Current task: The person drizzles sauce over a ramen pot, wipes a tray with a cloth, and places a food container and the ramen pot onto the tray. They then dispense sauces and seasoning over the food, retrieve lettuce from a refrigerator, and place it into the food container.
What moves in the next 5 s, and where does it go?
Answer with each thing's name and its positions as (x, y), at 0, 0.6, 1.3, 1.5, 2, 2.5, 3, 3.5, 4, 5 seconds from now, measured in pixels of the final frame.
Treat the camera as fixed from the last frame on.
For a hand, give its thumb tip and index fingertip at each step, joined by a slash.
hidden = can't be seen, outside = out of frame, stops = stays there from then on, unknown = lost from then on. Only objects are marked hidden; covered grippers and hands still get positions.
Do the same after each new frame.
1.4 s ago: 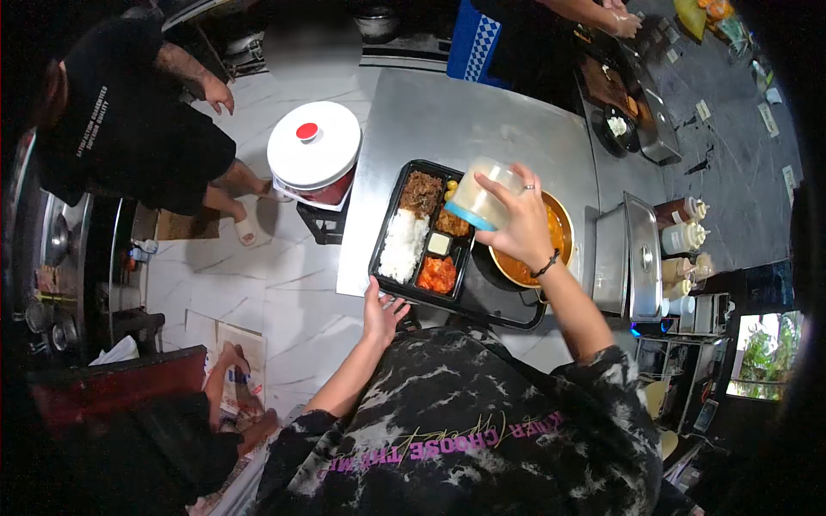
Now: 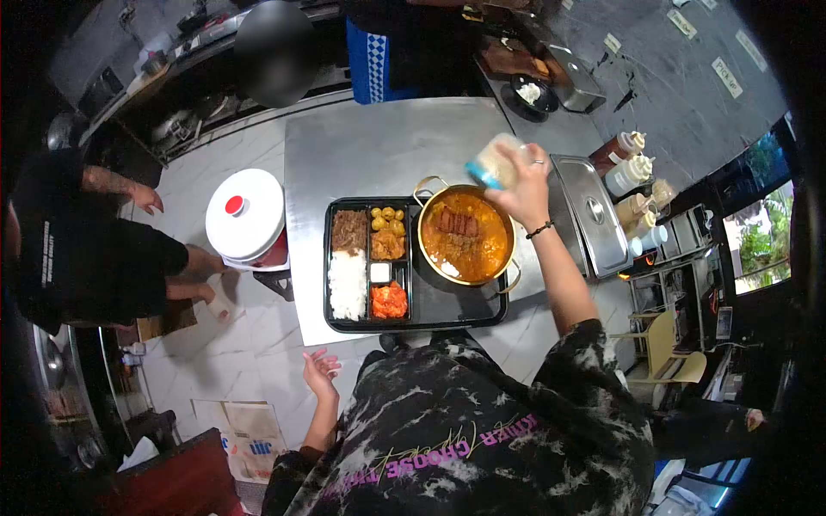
seasoning shaker with blue lid: (496, 163) (513, 180) (524, 154) (573, 93) (582, 136) (611, 136) hidden hidden hidden hidden
left hand: (305, 353)/(325, 350) (340, 383)/(337, 386) (387, 360)/(382, 364) (435, 373)/(433, 377) (463, 374)/(464, 379) (411, 362)/(407, 360) (382, 441)/(377, 451) outside outside outside
right hand: (494, 194)/(500, 151) (519, 199)/(526, 157) (517, 184)/(514, 143) (578, 96)/(567, 93) (578, 130)/(568, 146) (564, 100)/(559, 99) (497, 361)/(479, 351) (481, 461)/(457, 465) outside unknown

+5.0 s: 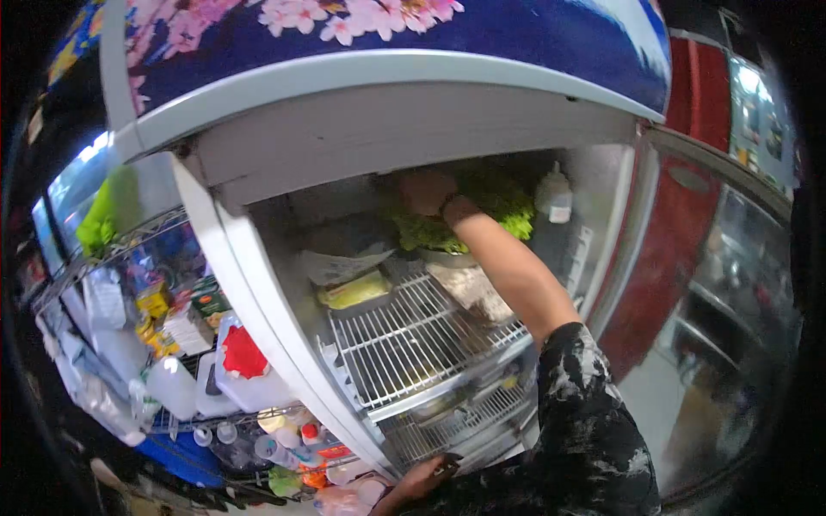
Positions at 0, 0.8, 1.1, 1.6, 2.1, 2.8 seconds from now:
glass refrigerator door: (707, 329) (707, 329) (707, 329) (707, 329) (699, 367) outside
green lettuce leaf: (439, 206) (485, 181) (523, 395) outside outside hidden
left hand: (454, 468)/(457, 459) (443, 457)/(447, 443) (436, 441)/(447, 418) outside outside unknown
right hand: (398, 193)/(404, 174) (523, 169)/(517, 163) (542, 351)/(530, 330) (656, 501)/(665, 493) unknown

